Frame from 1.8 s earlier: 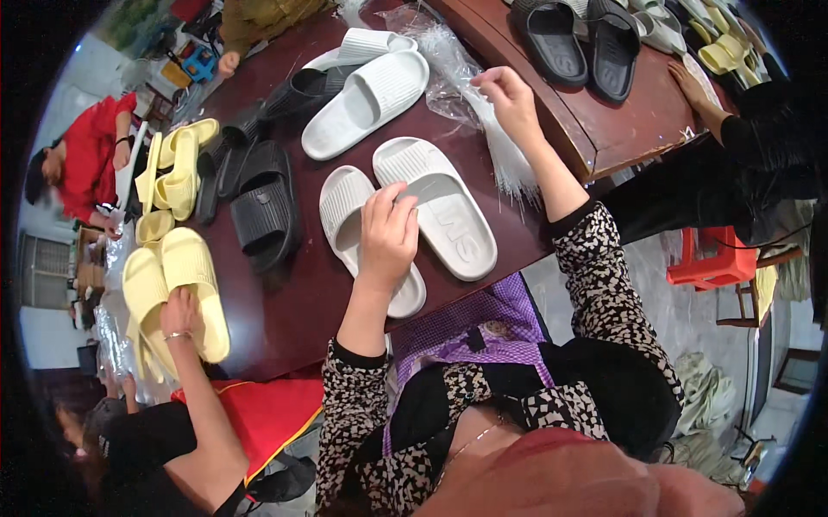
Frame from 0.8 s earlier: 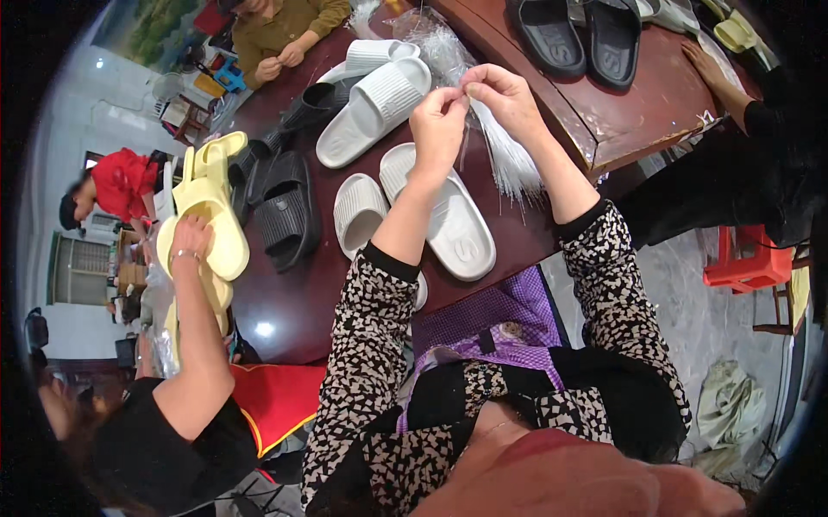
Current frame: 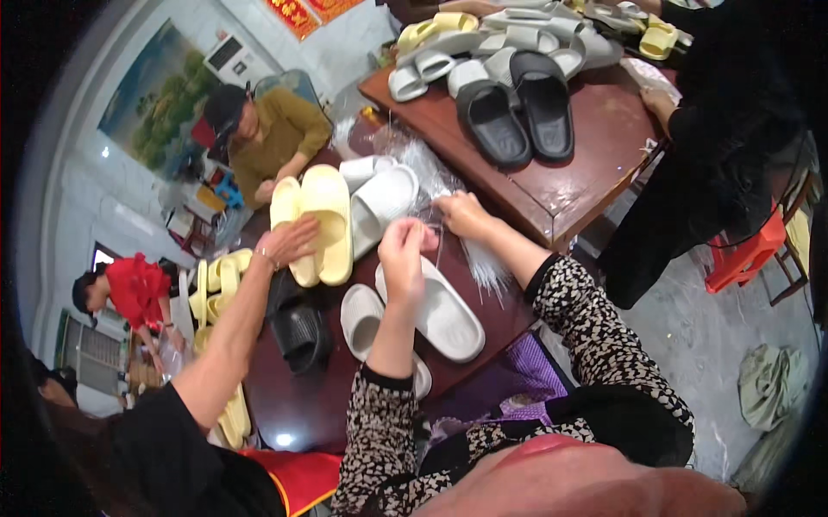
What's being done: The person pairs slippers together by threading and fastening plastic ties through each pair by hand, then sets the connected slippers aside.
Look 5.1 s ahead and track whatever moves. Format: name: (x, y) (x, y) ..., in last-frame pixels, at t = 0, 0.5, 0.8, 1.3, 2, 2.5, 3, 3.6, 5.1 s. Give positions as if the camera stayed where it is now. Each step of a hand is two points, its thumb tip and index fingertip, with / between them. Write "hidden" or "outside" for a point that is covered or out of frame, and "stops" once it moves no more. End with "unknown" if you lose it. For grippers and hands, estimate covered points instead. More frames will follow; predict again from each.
light gray slipper: (375, 336) (375, 336) (375, 336) (375, 336) (375, 336) (375, 336) (375, 336) (375, 336) (399, 350)
light gray slipper: (436, 308) (436, 308) (436, 308) (436, 308) (436, 308) (436, 308) (436, 308) (427, 292) (451, 310)
thin plastic tie: (430, 227) (372, 316) (368, 323) (361, 334) (408, 275) (460, 330) (441, 307) (424, 308) (393, 283)
left hand: (416, 225)/(420, 222) (349, 310)/(349, 305) (319, 348)/(320, 343) (341, 342)/(343, 334) (417, 334)/(421, 332) (437, 358)/(434, 355) (429, 350)/(425, 348) (404, 318)/(400, 318) (414, 336)/(410, 331)
right hand: (446, 215)/(433, 206) (454, 212)/(433, 203) (458, 202)/(448, 201) (390, 322)/(380, 320) (395, 242)/(390, 243) (468, 280)/(468, 279) (447, 261)/(453, 259) (427, 265)/(429, 262) (391, 261)/(391, 258)

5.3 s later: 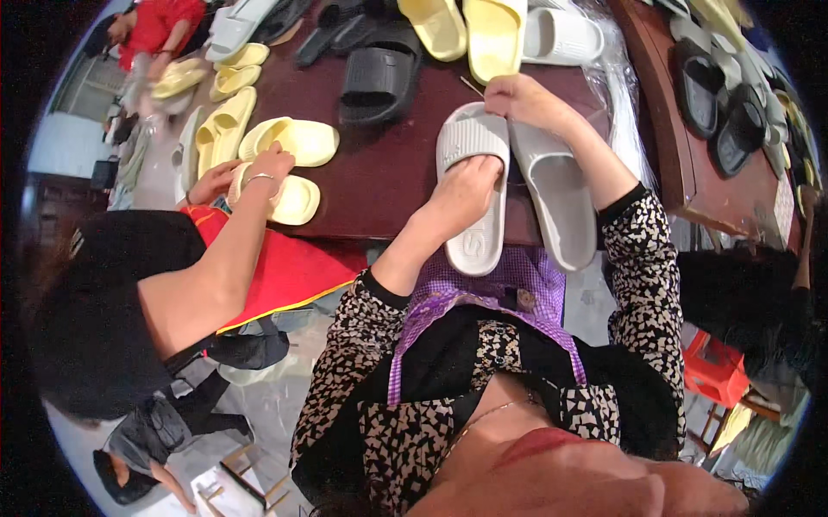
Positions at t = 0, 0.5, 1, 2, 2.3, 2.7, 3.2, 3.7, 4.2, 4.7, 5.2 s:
light gray slipper: (555, 189) (562, 200) stops
thin plastic tie: (489, 103) (481, 118) (480, 115) (518, 121) (511, 95) (510, 95) (508, 96) (504, 95) (504, 99) stops
left hand: (492, 181)/(496, 174) (501, 186)/(506, 175) (503, 181)/(506, 172) (503, 170)/(507, 156) (496, 100)/(496, 85) (499, 97)/(504, 87) (492, 95)/(497, 96) (492, 92)/(494, 94) (493, 93)/(493, 95) (491, 92)/(493, 94) (496, 100)/(498, 98)
right hand: (491, 105)/(491, 105) (479, 117)/(480, 119) (477, 119)/(478, 122) (505, 84)/(505, 86) (519, 93)/(517, 95) (512, 85)/(508, 84) (522, 105)/(520, 107) (516, 106)/(517, 108) (516, 109)/(517, 110) (514, 108)/(515, 109) (520, 111)/(518, 106)

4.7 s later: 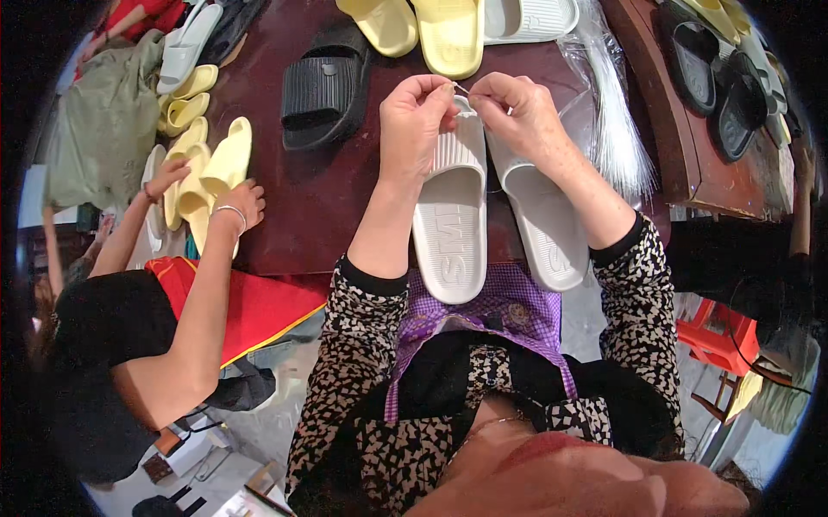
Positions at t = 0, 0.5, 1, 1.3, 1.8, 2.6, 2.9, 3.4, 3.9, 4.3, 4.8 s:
light gray slipper: (450, 203) (450, 203) (450, 203) (450, 203) (450, 203) (450, 203) (436, 188) (443, 182) (552, 119) (731, 61) (728, 69)
light gray slipper: (541, 207) (541, 207) (541, 207) (541, 207) (541, 207) (541, 207) (529, 170) (523, 157) (601, 52) hidden hidden
thin plastic tie: (461, 88) (465, 92) (472, 96) (470, 94) (456, 85) (430, 95) (430, 95) (430, 95) hidden hidden hidden
left hand: (447, 84)/(450, 85) (454, 92)/(456, 89) (465, 96)/(465, 93) (466, 93)/(466, 91) (425, 77)/(429, 77) (380, 90)/(375, 82) (373, 92)/(369, 85) (382, 85)/(379, 78) (381, 102)/(375, 94) (391, 102)/(385, 94) (384, 101)/(378, 94)
right hand: (475, 98)/(477, 97) (483, 100)/(480, 94) (485, 100)/(482, 95) (482, 100)/(480, 94) (491, 85)/(486, 73) (499, 192)/(485, 163) (471, 179)/(480, 159) (463, 157)/(482, 142) (600, 76)/(598, 56) (710, 33)/(711, 21) (679, 141)/(626, 102)

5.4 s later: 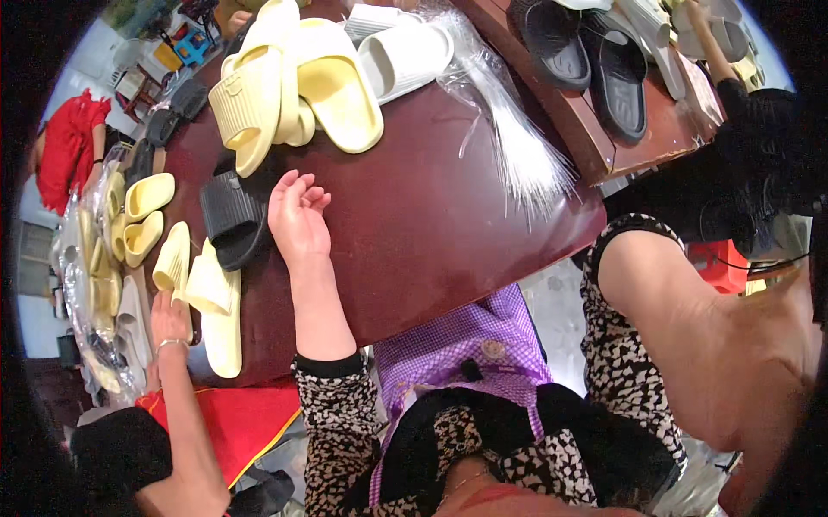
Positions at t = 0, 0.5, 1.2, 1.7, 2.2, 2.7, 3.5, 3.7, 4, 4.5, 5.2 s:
yellow slipper: (248, 109) (248, 109) (248, 109) (272, 134) (323, 196) (321, 209) (262, 227) (310, 276) (343, 287) (352, 242) (315, 288)
yellow slipper: (279, 65) (279, 65) (279, 65) (295, 37) (384, 102) (389, 122) (484, 73) (520, 115) (465, 192) (420, 244) (420, 244)
left hand: (299, 179)/(294, 173) (304, 176)/(295, 169) (251, 149)/(278, 136) (271, 192)/(280, 170) (308, 245)/(304, 221) (307, 253)/(306, 234) (248, 292)/(247, 273) (235, 297)/(233, 279) (244, 226)/(250, 214) (329, 198)/(299, 181) (371, 244)/(337, 217)
right hand: (749, 372)/(684, 311) (771, 362)/(752, 365) (692, 213)/(643, 247) (442, 77)/(410, 85) (449, 73)/(432, 78) (463, 86)/(448, 94) (582, 67)/(568, 58) (591, 49)/(572, 43) (488, 59)/(471, 62) (470, 98)/(468, 83) (533, 141)/(541, 138)

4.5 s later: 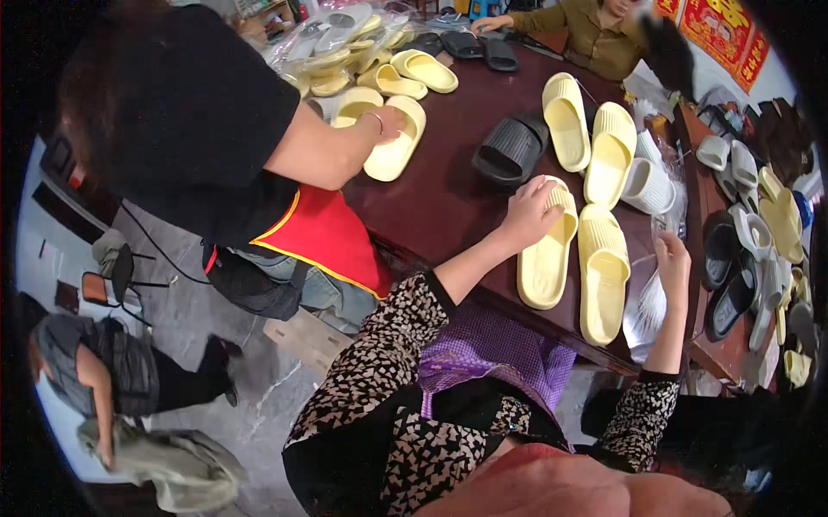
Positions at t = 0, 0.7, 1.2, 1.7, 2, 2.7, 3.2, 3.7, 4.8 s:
yellow slipper: (547, 243) (519, 235) stops
thin plastic tie: hidden hidden (663, 294) (651, 313) (673, 328) (665, 311) (656, 256) (625, 256) (555, 269)
left hand: (560, 209)/(553, 183) (569, 251)/(575, 220) (582, 269)/(594, 242) (634, 296)/(649, 281) (654, 322)/(666, 316) (645, 300)/(656, 293) (650, 271)/(651, 271) (611, 275)/(613, 276) (548, 235)/(557, 233)
right hand: (661, 243)/(665, 235) (665, 298)/(669, 302) (671, 295)/(673, 299) (670, 321)/(670, 323) (677, 352)/(678, 353) (676, 327)/(678, 333) (660, 276)/(665, 254) (659, 264)/(663, 248) (579, 287)/(575, 274)

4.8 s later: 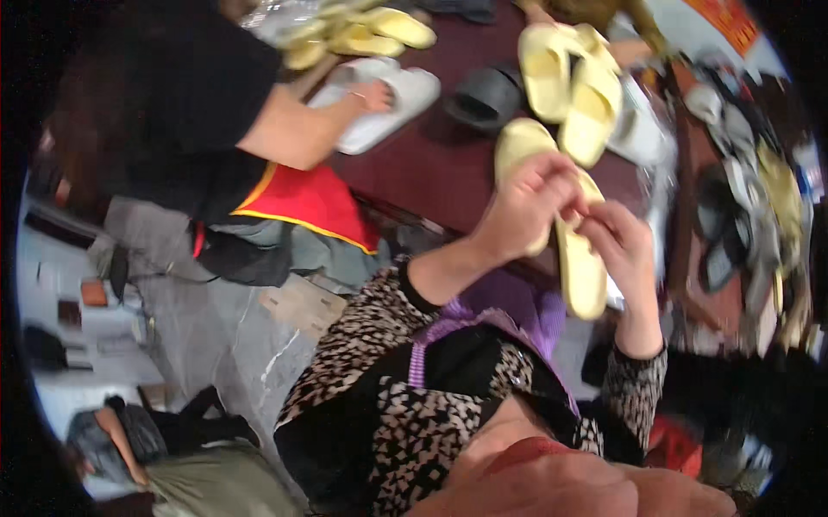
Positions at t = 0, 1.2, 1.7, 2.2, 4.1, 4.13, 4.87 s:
yellow slipper: (521, 162) (521, 162) (521, 162) (521, 162) (524, 205) (525, 207) (523, 223)
yellow slipper: (581, 252) (581, 252) (581, 252) (585, 248) (580, 227) (580, 228) (575, 260)
thin plastic tie: (577, 207) (588, 306) (589, 277) (588, 254) hidden hidden (564, 210)
left hand: (573, 177)/(580, 176) (557, 299)/(561, 293) (562, 279)/(575, 268) (551, 255)/(555, 250) (546, 208)/(545, 202) (546, 209)/(545, 203) (545, 248)/(543, 249)
right hand: (594, 223)/(591, 212) (613, 302)/(615, 304) (610, 266)/(613, 269) (615, 246)/(616, 249) (547, 138)/(547, 143) (547, 138)/(547, 144) (559, 170)/(557, 174)

